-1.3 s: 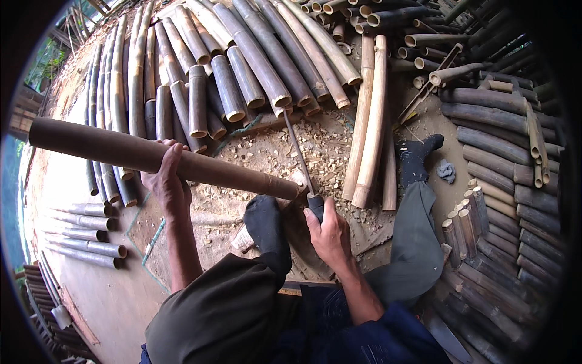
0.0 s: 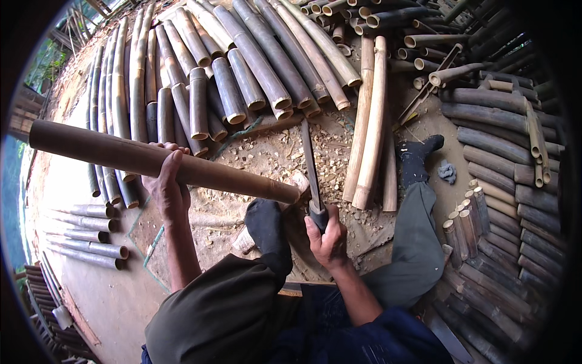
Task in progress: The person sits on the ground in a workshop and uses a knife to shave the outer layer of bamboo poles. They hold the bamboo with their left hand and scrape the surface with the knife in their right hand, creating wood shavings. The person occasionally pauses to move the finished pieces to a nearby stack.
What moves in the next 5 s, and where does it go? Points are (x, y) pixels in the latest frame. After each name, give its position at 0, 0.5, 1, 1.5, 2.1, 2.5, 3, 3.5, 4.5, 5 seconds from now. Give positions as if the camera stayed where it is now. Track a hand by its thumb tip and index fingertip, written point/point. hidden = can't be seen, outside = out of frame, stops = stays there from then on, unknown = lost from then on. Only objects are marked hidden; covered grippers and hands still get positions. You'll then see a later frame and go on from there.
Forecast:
brown bamboo pole: (166, 164) (168, 165) (167, 172) (169, 177) (168, 169) (166, 173) (164, 175) (162, 175) (179, 162) (96, 161)
long knife with black handle: (312, 176) (301, 185) (299, 184) (296, 174) (309, 179) (310, 162) (300, 180) (297, 179) (305, 185) (300, 181)
left hand: (177, 152)/(162, 143) (172, 159)/(160, 143) (167, 151)/(156, 149) (159, 155)/(151, 155) (169, 161)/(153, 147) (157, 156)/(151, 154) (161, 166)/(146, 150) (155, 159)/(143, 150) (165, 163)/(135, 157) (94, 161)/(90, 142)

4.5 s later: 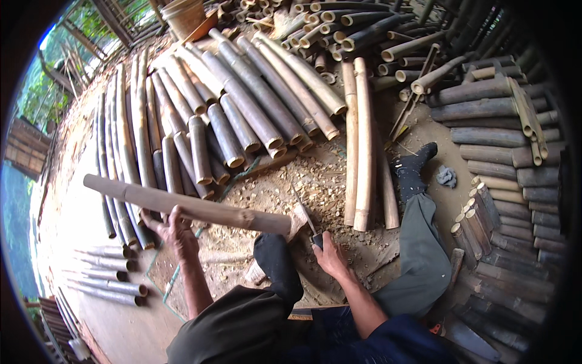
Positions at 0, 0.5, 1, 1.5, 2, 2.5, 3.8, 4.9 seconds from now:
brown bamboo pole: (186, 207) (113, 209) (178, 211) (182, 224) (178, 216) (177, 205) (174, 220) (172, 222)
long knife with black handle: (306, 216) (301, 212) (303, 213) (296, 212) (285, 207) (306, 216) (305, 220) (295, 207)
left hand: (174, 210)/(147, 204) (111, 210)/(105, 193) (179, 202)/(171, 193) (166, 208)/(162, 208) (171, 200)/(162, 199) (179, 193)/(168, 191) (161, 204)/(152, 201) (161, 206)/(151, 202)
right hand: (315, 244)/(324, 238) (305, 239)/(315, 233) (308, 244)/(318, 237) (304, 245)/(313, 238) (296, 243)/(308, 238) (306, 239)/(317, 234) (300, 247)/(312, 240) (303, 245)/(315, 239)

